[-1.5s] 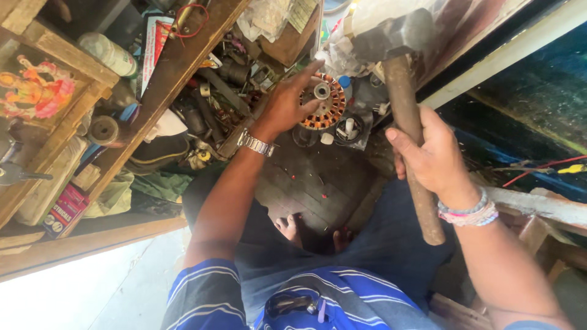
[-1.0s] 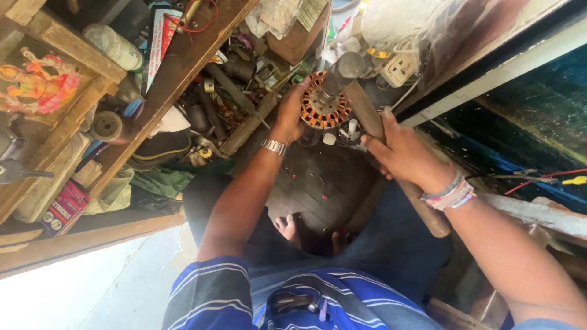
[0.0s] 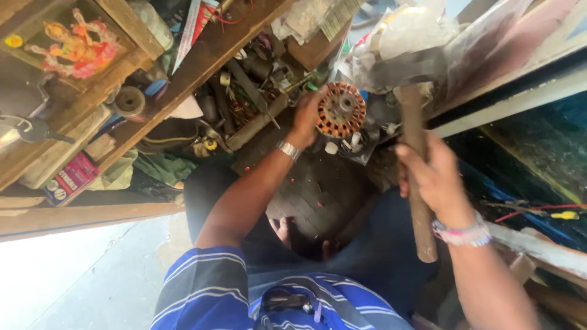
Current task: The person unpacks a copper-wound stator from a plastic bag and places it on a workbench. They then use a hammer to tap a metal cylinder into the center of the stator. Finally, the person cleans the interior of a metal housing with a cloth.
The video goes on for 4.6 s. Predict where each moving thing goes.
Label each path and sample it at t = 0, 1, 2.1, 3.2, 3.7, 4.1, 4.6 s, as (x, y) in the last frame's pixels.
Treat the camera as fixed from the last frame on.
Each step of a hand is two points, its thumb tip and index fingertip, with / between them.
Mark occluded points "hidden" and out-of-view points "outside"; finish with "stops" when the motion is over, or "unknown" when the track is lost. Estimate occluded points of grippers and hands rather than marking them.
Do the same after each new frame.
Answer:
large wooden-handled hammer: (415, 142) (477, 146) (479, 146) (391, 147) (445, 126) (475, 151) (396, 141)
right hand: (404, 150)/(408, 148) (403, 142)/(408, 138) (462, 156)/(456, 149) (382, 158)/(390, 163) (401, 146)/(402, 142) (460, 171)/(451, 160) (395, 158)/(400, 159)

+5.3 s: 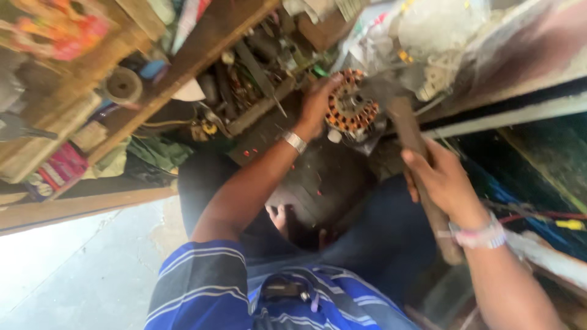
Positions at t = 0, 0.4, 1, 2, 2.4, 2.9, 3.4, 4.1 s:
large wooden-handled hammer: (415, 151) (485, 150) (317, 114) (193, 118) (193, 118) hidden hidden hidden
copper-wound stator: (351, 104) (351, 99) (360, 83) (351, 98) (348, 133) (364, 151) hidden hidden
short hollow metal cylinder: (358, 99) (358, 99) hidden (360, 92) (254, 80) (463, 85) outside hidden
left hand: (335, 78)/(344, 77) (336, 79)/(343, 78) (340, 79)/(343, 71) (339, 73)/(347, 71) (337, 97)/(344, 94) (357, 119)/(363, 124) unknown
right hand: (412, 156)/(413, 162) (441, 151)/(431, 152) (328, 137)/(318, 91) (357, 103)/(362, 85) (277, 86)/(273, 51) (434, 97)/(430, 98) outside/(522, 112) outside

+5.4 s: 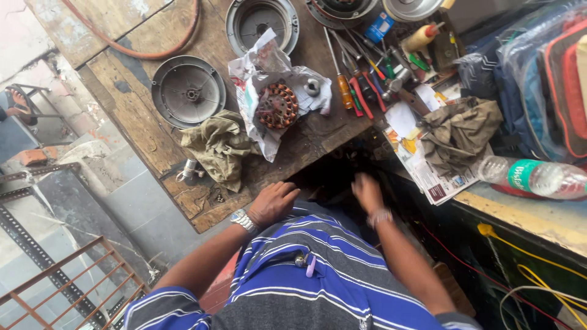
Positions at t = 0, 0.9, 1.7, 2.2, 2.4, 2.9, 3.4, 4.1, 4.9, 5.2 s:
flanged metal spool stand: hidden hidden hidden hidden hidden hidden hidden hidden (351, 156) (364, 151)
left hand: (292, 203)/(298, 190) (256, 219)/(257, 214) (271, 199)/(272, 190) (311, 173)/(313, 162) (316, 166)/(317, 153) (317, 164)/(319, 149) (313, 167)/(317, 153) (310, 183)/(316, 174) (315, 152)/(309, 137) (300, 132)/(296, 132)
right hand: (351, 182)/(355, 173) (394, 286)/(395, 276) (361, 226)/(365, 221) (385, 188)/(390, 182) (374, 166)/(376, 159) (342, 147)/(340, 141) (325, 134)/(324, 129) (347, 127)/(350, 123) (351, 155)/(352, 147) (377, 131)/(373, 125)

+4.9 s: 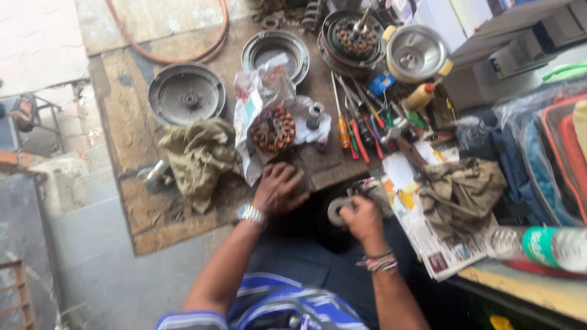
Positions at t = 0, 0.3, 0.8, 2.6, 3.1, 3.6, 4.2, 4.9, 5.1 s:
flanged metal spool stand: (341, 213) (359, 186) (306, 141) (321, 165) hidden hidden hidden hidden hidden
deep round metal motor housing: (275, 57) (275, 57) (275, 57) (270, 16) (341, 118) (335, 123) (347, 124) stops
yellowish khaki cloth: (197, 158) (197, 158) (197, 158) (197, 158) (197, 158) (197, 158) (191, 142) (227, 167) (224, 177)
left hand: (304, 195)/(300, 177) (292, 174)/(287, 172) (288, 176)/(284, 169) outside (295, 107)/(293, 100) (273, 119)/(273, 103) (235, 155)/(228, 146) (214, 129)/(220, 129) (227, 134)/(231, 131)
right hand: (342, 208)/(344, 201) (376, 159)/(371, 155) (308, 135)/(308, 128) (323, 132)/(328, 128) (368, 158)/(369, 153) (287, 192)/(288, 178) (358, 190)/(366, 184) (271, 203)/(282, 170) (270, 202)/(271, 188)

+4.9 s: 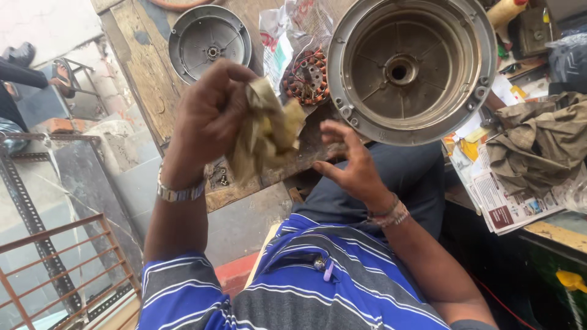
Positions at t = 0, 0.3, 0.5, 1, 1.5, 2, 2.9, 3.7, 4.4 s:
yellowish khaki cloth: (264, 133) (264, 145) (261, 156) (270, 151) (258, 134) (221, 121) (279, 156) (307, 142) (316, 142)
small ball bearing: (329, 128) (329, 128) (329, 128) (329, 128) (329, 128) (329, 128) (329, 128) (385, 116) (477, 96)
left hand: (245, 91)/(251, 89) (260, 97)/(265, 92) (276, 120)/(280, 116) (281, 139)/(282, 128) (292, 173)/(296, 156) (90, 35)/(87, 30) (314, 161)/(309, 151) (383, 51)/(377, 26) (371, 45)/(376, 21)
right hand: (314, 164)/(324, 127) (314, 164)/(312, 147) (317, 165)/(325, 135) (302, 190)/(308, 178) (287, 206)/(287, 160) (342, 190)/(341, 172) (337, 164)/(336, 155) (327, 140)/(321, 131) (488, 110)/(508, 79)

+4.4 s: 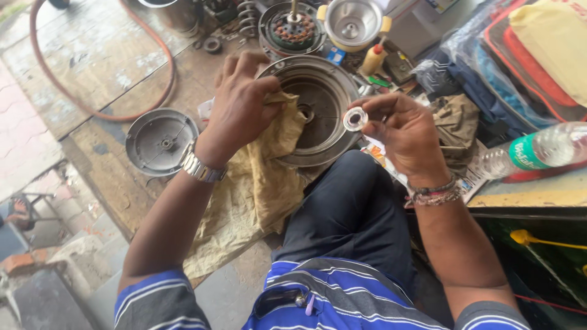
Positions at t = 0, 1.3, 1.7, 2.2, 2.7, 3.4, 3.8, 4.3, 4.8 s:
small ball bearing: (355, 119) (302, 114) stops
small ball-peen hammer: (384, 118) (384, 118) (376, 113) (445, 43) (377, 87) (373, 67) (412, 54) (430, 48) (393, 61)
crumpled brown cloth: (454, 124) (454, 124) (454, 124) (432, 134) (366, 134) stops
right hand: (365, 126)/(366, 104) (380, 68)/(389, 52) (382, 122)/(383, 111) (427, 60)/(433, 52) (384, 114)/(381, 79) (362, 87)/(385, 30) (385, 108)/(389, 57) (410, 93)/(431, 28) (364, 92)/(369, 37)

